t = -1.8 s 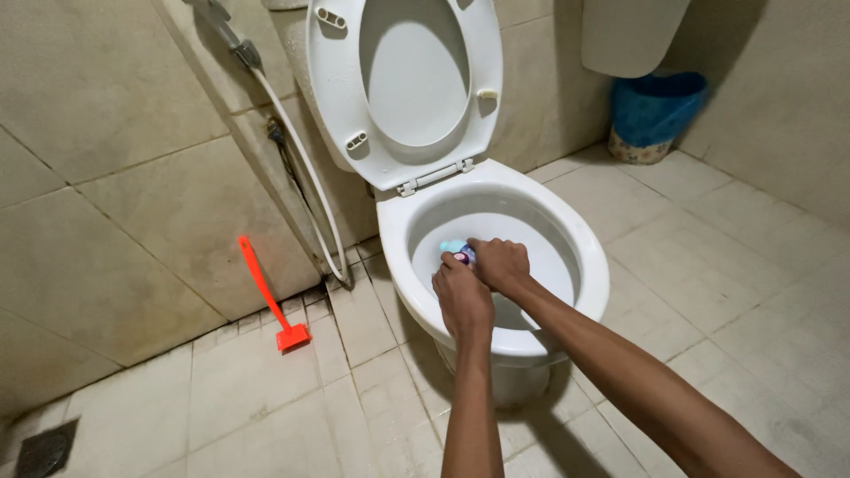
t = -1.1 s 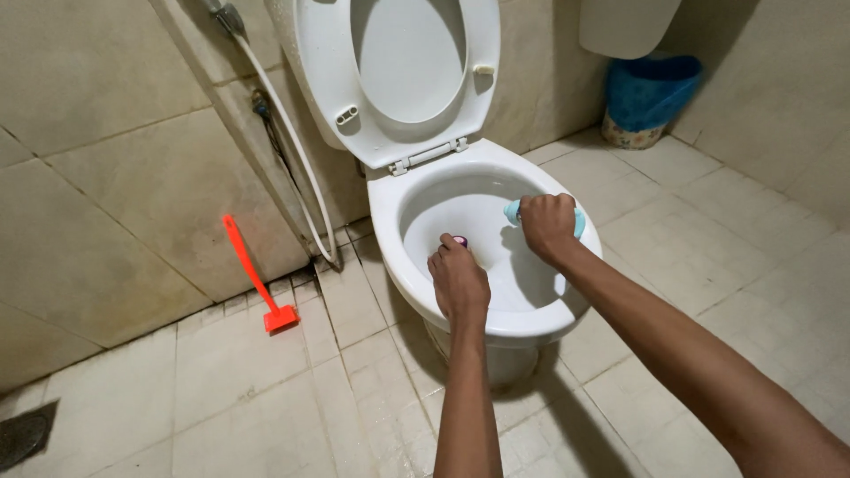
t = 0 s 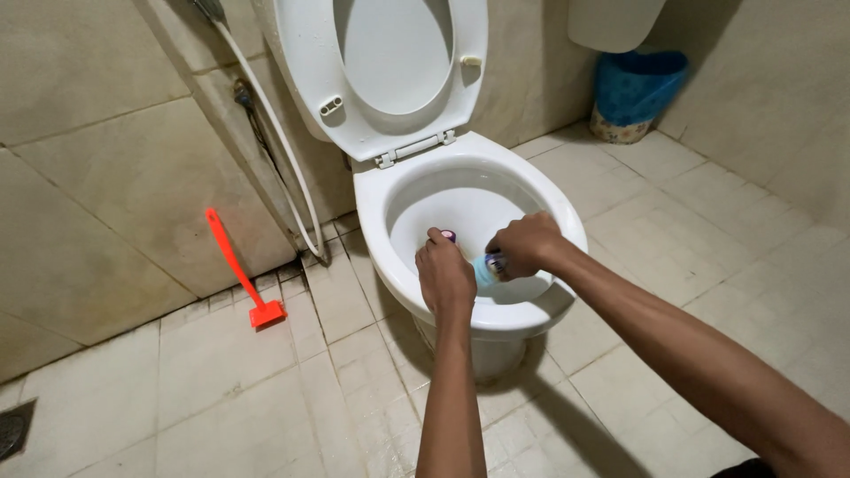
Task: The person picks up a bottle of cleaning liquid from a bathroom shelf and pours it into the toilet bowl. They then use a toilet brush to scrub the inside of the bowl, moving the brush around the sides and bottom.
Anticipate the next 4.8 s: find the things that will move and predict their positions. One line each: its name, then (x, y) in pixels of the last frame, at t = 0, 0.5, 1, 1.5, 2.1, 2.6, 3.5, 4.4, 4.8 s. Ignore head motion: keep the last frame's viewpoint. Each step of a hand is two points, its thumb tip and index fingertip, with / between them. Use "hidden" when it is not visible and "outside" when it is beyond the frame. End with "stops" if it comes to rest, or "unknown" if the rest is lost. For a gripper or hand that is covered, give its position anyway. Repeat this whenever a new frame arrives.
light blue cleaner bottle: (502, 264) (464, 250) (457, 235) (501, 222) (550, 237) (487, 269) (503, 206) (544, 238) (506, 261)
right hand: (505, 284)/(492, 254) (465, 263)/(451, 249) (450, 249)/(458, 233) (491, 226)/(491, 214) (546, 254)/(529, 230) (480, 296)/(471, 263) (491, 220)/(501, 199) (543, 265)/(522, 230) (510, 284)/(490, 254)

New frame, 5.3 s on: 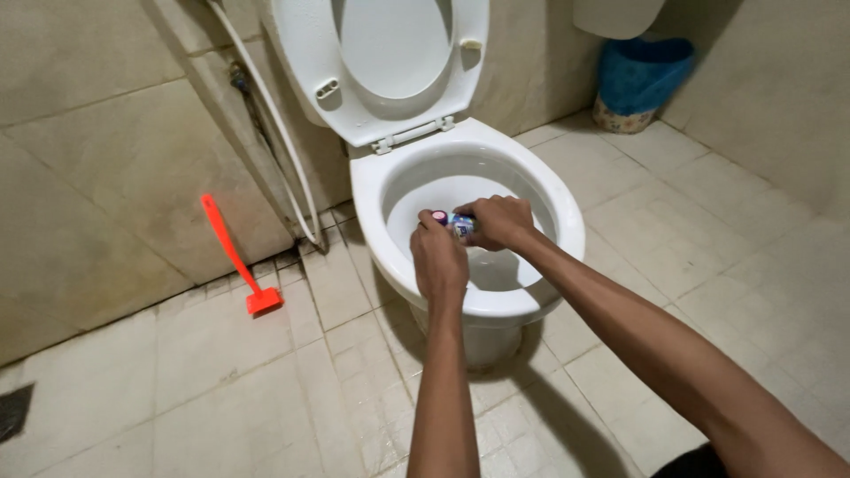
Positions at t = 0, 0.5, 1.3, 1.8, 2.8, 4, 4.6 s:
light blue cleaner bottle: (469, 227) (524, 209) (463, 229) (507, 213) (469, 221) (493, 248) (477, 200)
right hand: (461, 246)/(457, 214) (516, 228)/(505, 199) (459, 243)/(448, 223) (500, 222)/(491, 202) (462, 234)/(455, 205) (491, 269)/(470, 242) (469, 214)/(471, 188)

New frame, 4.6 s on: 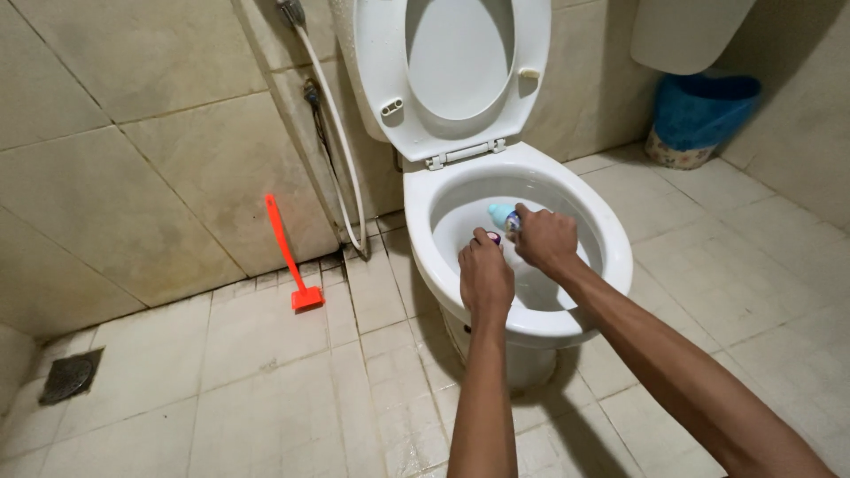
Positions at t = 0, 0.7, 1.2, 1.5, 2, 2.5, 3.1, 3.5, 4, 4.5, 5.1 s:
light blue cleaner bottle: (521, 223) (588, 233) (544, 273) (516, 262) (525, 234) (581, 233) (529, 264) (506, 244) (538, 218) (578, 241) (518, 262)
right hand: (512, 236)/(516, 210) (576, 242)/(564, 218) (549, 292)/(533, 265) (520, 288)/(507, 266) (512, 249)/(516, 222) (581, 249)/(571, 217) (522, 284)/(512, 253) (505, 256)/(502, 241) (526, 232)/(535, 204) (571, 252)/(562, 234) (522, 291)/(517, 272)

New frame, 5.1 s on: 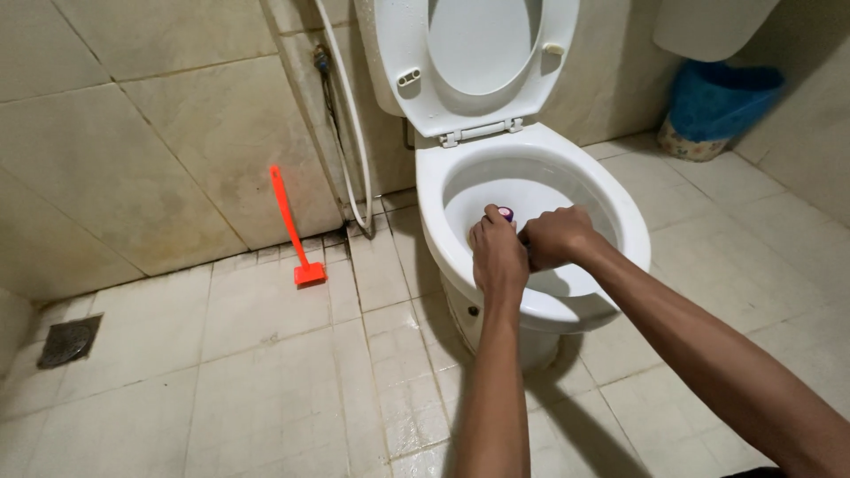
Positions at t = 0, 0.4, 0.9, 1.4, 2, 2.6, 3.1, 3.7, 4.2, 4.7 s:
light blue cleaner bottle: (529, 244) (513, 226) (523, 207) (561, 205) (560, 255) (521, 233) (549, 204) (545, 259) (520, 239) (507, 214)
left hand: (514, 222)/(499, 217) (506, 222)/(490, 213) (514, 231)/(499, 218) (510, 249)/(502, 224) (505, 245)/(496, 221) (503, 223)/(488, 213) (506, 226)/(492, 218) (504, 231)/(488, 221) stops
right hand: (531, 273)/(527, 254) (506, 234)/(510, 230) (516, 220)/(516, 191) (557, 213)/(551, 193) (565, 272)/(552, 242) (513, 247)/(499, 224) (540, 218)/(541, 190) (549, 279)/(544, 254) (527, 254)/(505, 233) (498, 228)/(496, 201)

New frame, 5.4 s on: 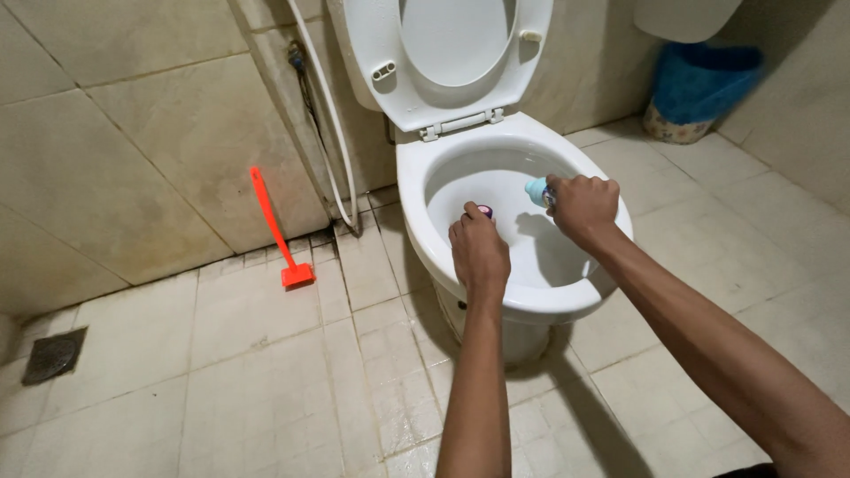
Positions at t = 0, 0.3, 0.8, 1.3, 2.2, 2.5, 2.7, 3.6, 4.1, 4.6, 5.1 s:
light blue cleaner bottle: (558, 197) (581, 215) (551, 253) (512, 230) (542, 194) (564, 213) (564, 228) (493, 207) (548, 202) (558, 239) (492, 228)
left hand: (493, 222)/(476, 214) (492, 223)/(475, 215) (489, 221)/(473, 214) (487, 225)/(470, 211) (488, 225)/(475, 217) (480, 238)/(467, 217) (482, 238)/(466, 217) (486, 240)/(470, 214) (486, 228)/(476, 216) (479, 241)/(474, 219) (479, 232)/(464, 210)
right hand: (548, 210)/(548, 180) (567, 235)/(563, 203) (553, 271)/(537, 241) (503, 249)/(492, 220) (537, 203)/(540, 185) (556, 219)/(558, 210) (556, 233)/(563, 224) (493, 222)/(484, 197) (535, 214)/(535, 191) (553, 254)/(553, 239) (501, 242)/(489, 238)

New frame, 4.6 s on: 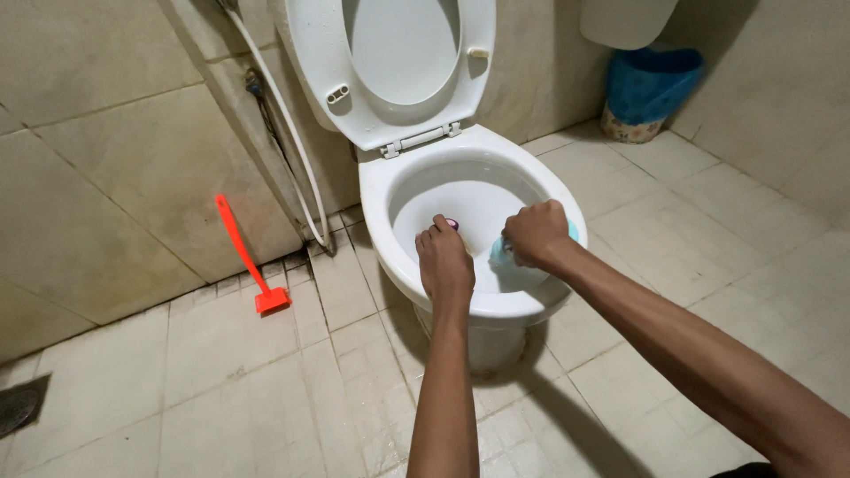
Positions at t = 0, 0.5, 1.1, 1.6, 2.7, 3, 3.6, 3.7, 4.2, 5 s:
light blue cleaner bottle: (530, 243) (465, 236) (521, 200) (538, 240) (486, 216) (481, 214) (485, 195) (483, 193) (489, 206) (487, 207)
purple bottle cap: (452, 226) (442, 221) (451, 223) (446, 222) (474, 154) (475, 155) (482, 130) (483, 133) (485, 152) (480, 157)
left hand: (453, 250)/(446, 229) (452, 242)/(436, 222) (455, 244)/(444, 225) (452, 226)/(444, 222) (494, 156)/(467, 145) (484, 164)/(472, 141) (480, 137)/(480, 115) (495, 134)/(485, 115) (484, 154)/(481, 143) (478, 161)/(473, 148)
right hand: (526, 258)/(525, 243) (475, 250)/(463, 246) (505, 197)/(499, 181) (539, 256)/(525, 227) (468, 221)/(477, 193) (466, 221)/(476, 190) (465, 198)/(484, 151) (473, 196)/(484, 154) (474, 210)/(487, 173) (468, 212)/(486, 173)

